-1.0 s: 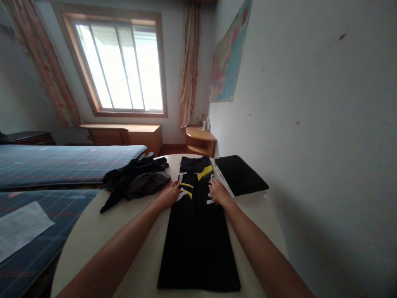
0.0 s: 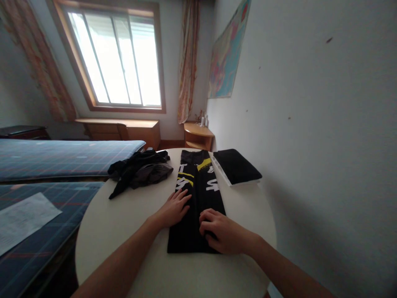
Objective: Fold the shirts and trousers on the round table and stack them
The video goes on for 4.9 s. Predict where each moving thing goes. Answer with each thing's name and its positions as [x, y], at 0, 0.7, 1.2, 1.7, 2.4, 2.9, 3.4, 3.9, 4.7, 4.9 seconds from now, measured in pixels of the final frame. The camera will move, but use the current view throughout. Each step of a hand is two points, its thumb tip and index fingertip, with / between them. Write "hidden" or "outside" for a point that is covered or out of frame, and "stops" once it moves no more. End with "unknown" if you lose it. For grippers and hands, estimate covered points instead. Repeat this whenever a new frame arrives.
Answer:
black T-shirt with yellow and white print: [197, 195] [197, 195] [197, 195] [197, 195] [198, 194] [198, 194] [198, 192] [198, 200] [197, 186] [197, 187]
left hand: [188, 207]/[192, 196] [196, 224]/[206, 211] [202, 230]/[208, 231] [202, 234]/[209, 234] [197, 259]/[198, 246] [199, 261]/[196, 243] [176, 225]/[186, 222] [184, 211]/[188, 206] [190, 212]/[194, 203] [188, 217]/[194, 210]
right hand: [211, 239]/[203, 240] [208, 247]/[206, 241] [214, 244]/[207, 239] [224, 243]/[212, 242] [224, 250]/[214, 251] [209, 242]/[207, 241] [219, 236]/[209, 230] [223, 226]/[218, 230] [203, 207]/[204, 202] [205, 220]/[200, 208]

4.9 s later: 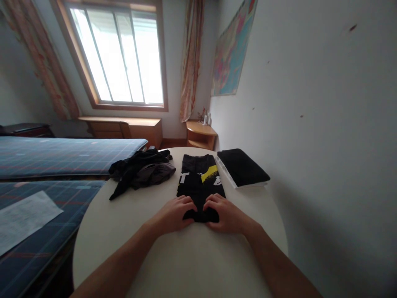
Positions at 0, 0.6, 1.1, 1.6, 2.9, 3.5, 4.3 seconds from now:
black T-shirt with yellow and white print: [201, 189] [200, 211] [199, 215] [200, 215] [200, 215] [200, 215] [200, 197]
left hand: [191, 221]/[197, 213] [193, 242]/[194, 241] [182, 216]/[180, 210] [178, 214]/[182, 210] [182, 217]/[189, 211] [188, 215]/[199, 209] [193, 167]/[198, 164]
right hand: [210, 225]/[204, 212] [204, 243]/[202, 242] [211, 218]/[212, 208] [213, 214]/[215, 213] [211, 218]/[209, 210] [209, 215]/[205, 212] [210, 168]/[206, 166]

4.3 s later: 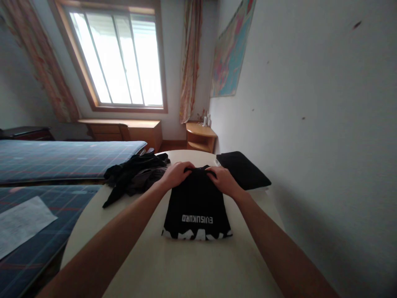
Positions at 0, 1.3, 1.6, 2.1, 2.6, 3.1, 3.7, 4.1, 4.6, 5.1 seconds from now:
black T-shirt with yellow and white print: [197, 204] [195, 210] [194, 232] [194, 237] [193, 237] [194, 238] [195, 215] [195, 218] [195, 217] [195, 215]
left hand: [190, 172]/[195, 169] [176, 252]/[182, 250] [188, 244]/[184, 245] [169, 200]/[167, 195] [170, 208]/[177, 199] [174, 200]/[174, 197] [180, 171]/[182, 169] [178, 177]/[179, 173] [184, 195]/[183, 185] [179, 202]/[185, 192]
right hand: [208, 173]/[203, 171] [200, 256]/[197, 253] [194, 265]/[192, 262] [209, 200]/[210, 192] [209, 204]/[208, 201] [207, 201]/[204, 198] [209, 172]/[206, 169] [208, 178]/[205, 174] [196, 191]/[199, 183] [178, 215]/[180, 201]

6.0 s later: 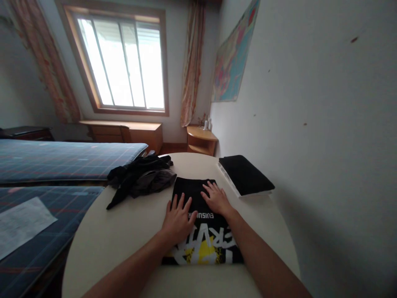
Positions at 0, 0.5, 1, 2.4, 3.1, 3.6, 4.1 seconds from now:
black T-shirt with yellow and white print: [201, 220] [199, 219] [199, 219] [192, 255] [192, 249] [194, 231] [198, 218]
left hand: [195, 212]/[191, 198] [178, 198]/[178, 191] [175, 197]/[177, 191] [168, 207]/[167, 202] [168, 199]/[167, 197] [178, 189]/[173, 188] [182, 183]/[178, 180]
right hand: [202, 192]/[203, 185] [210, 195]/[212, 186] [181, 280]/[180, 262] [202, 205]/[203, 194] [212, 195]/[209, 193] [214, 183]/[215, 180] [217, 184]/[217, 179]

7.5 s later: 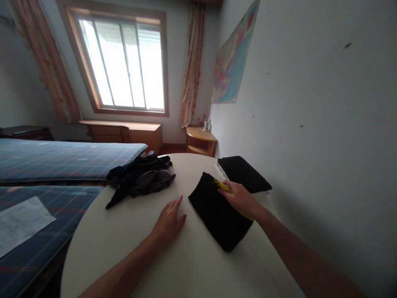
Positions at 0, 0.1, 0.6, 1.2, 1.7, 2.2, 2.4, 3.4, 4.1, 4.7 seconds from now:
black T-shirt with yellow and white print: [220, 211] [227, 196] [240, 160] [242, 168] [246, 170] stops
black Nike trousers: [132, 171] [132, 171] [132, 171] [132, 171] [132, 171] [135, 170] [139, 168] [173, 202] [174, 211] [167, 201]
left hand: [183, 214]/[183, 196] [183, 217]/[184, 200] [182, 218]/[184, 202] [183, 218]/[185, 201] [175, 198]/[177, 186] [133, 180]/[134, 175] [139, 178]/[138, 166] [195, 220]/[201, 212] [184, 200]/[187, 203] [185, 214]/[186, 198]
right hand: [219, 189]/[219, 190] [223, 178]/[224, 179] [242, 149]/[246, 149] [231, 168]/[237, 163] [199, 195]/[202, 187] [201, 203]/[203, 193] [201, 203]/[202, 194] [222, 182]/[220, 176] [211, 211]/[204, 201] [205, 204]/[210, 180]

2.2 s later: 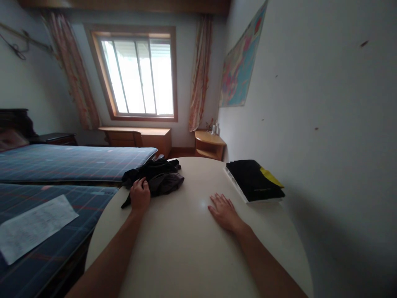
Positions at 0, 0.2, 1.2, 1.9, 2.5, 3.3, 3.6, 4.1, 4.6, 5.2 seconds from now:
black Nike trousers: [146, 173] [151, 171] [182, 204] [183, 213] [177, 204] [185, 209] [184, 213] [199, 214] [196, 211] [197, 201]
left hand: [145, 182]/[146, 177] [151, 180]/[150, 169] [203, 223]/[209, 216] [193, 203]/[195, 206] [193, 217]/[194, 201] [179, 202]/[170, 185] [171, 194]/[159, 186] [192, 223]/[195, 204] [173, 190]/[170, 180] [159, 187]/[163, 182]
right hand: [209, 207]/[211, 197] [209, 207]/[210, 198] [230, 186]/[228, 180] [219, 215]/[211, 205] [213, 208]/[218, 184] [211, 216]/[213, 191] [216, 214]/[209, 206] [229, 190]/[228, 183] [226, 196]/[233, 175] [245, 183]/[247, 178]

